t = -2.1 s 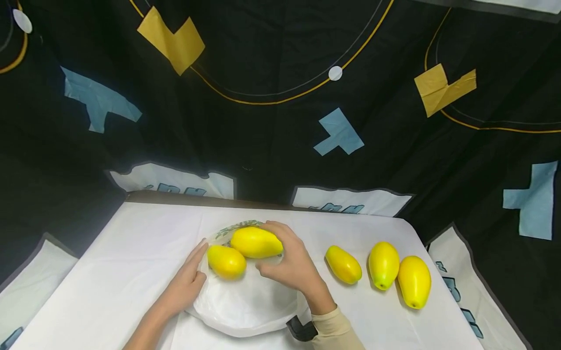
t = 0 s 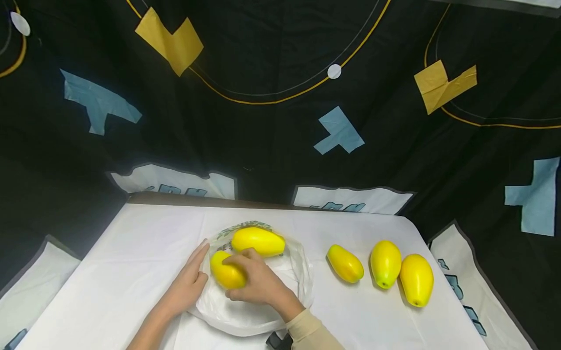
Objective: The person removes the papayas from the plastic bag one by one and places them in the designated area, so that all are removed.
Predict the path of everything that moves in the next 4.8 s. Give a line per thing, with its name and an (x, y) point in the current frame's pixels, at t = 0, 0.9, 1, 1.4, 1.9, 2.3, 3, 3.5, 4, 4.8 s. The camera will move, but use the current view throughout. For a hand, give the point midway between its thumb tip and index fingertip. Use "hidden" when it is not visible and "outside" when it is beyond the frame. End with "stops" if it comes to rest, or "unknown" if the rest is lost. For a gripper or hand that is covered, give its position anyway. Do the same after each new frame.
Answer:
small yellow papaya: (228, 269) (238, 273) (240, 271) (250, 267) (264, 260) (276, 257) (291, 257) (303, 260) (316, 265) (330, 275)
right hand: (219, 276) (232, 278) (234, 276) (242, 271) (256, 266) (267, 263) (282, 262) (294, 265) (307, 269) (321, 279)

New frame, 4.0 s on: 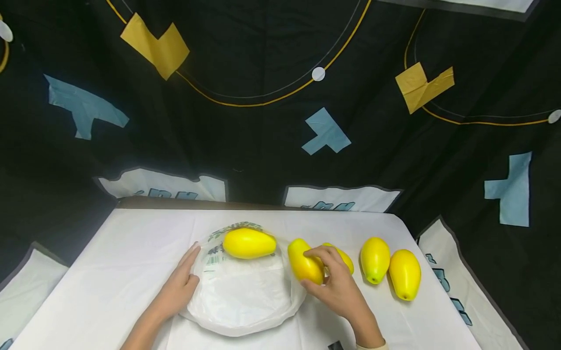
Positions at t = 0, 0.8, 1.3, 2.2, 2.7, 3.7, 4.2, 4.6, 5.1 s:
small yellow papaya: (305, 262) (320, 272) (326, 279) (328, 293) (330, 294) (321, 295) stops
right hand: (297, 267) (311, 276) (315, 282) (318, 294) (319, 295) (317, 271) (303, 257) (296, 251) (286, 247)

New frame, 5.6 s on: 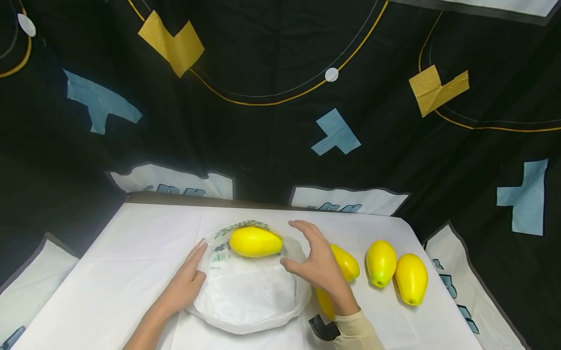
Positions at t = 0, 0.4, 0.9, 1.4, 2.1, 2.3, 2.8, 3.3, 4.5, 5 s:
large yellow papaya: (256, 242) (256, 242) (256, 242) (253, 242) (249, 242) (248, 242) (249, 242) (249, 245) (247, 253) (249, 258)
right hand: (279, 239) (270, 236) (259, 233) (249, 235) (239, 240) (239, 240) (240, 244) (238, 249) (240, 257) (243, 261)

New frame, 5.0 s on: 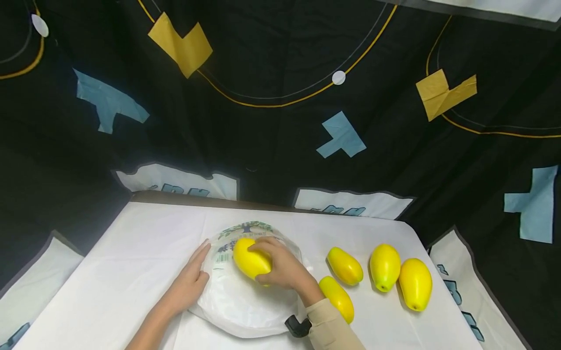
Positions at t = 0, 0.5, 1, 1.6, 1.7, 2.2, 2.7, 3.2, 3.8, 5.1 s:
large yellow papaya: (252, 260) (258, 261) (267, 258) (280, 253) (283, 252) (297, 251) (316, 252) (336, 258) (353, 267) (376, 293)
right hand: (246, 262) (252, 264) (260, 263) (274, 258) (276, 258) (290, 257) (309, 258) (328, 262) (345, 270) (366, 295)

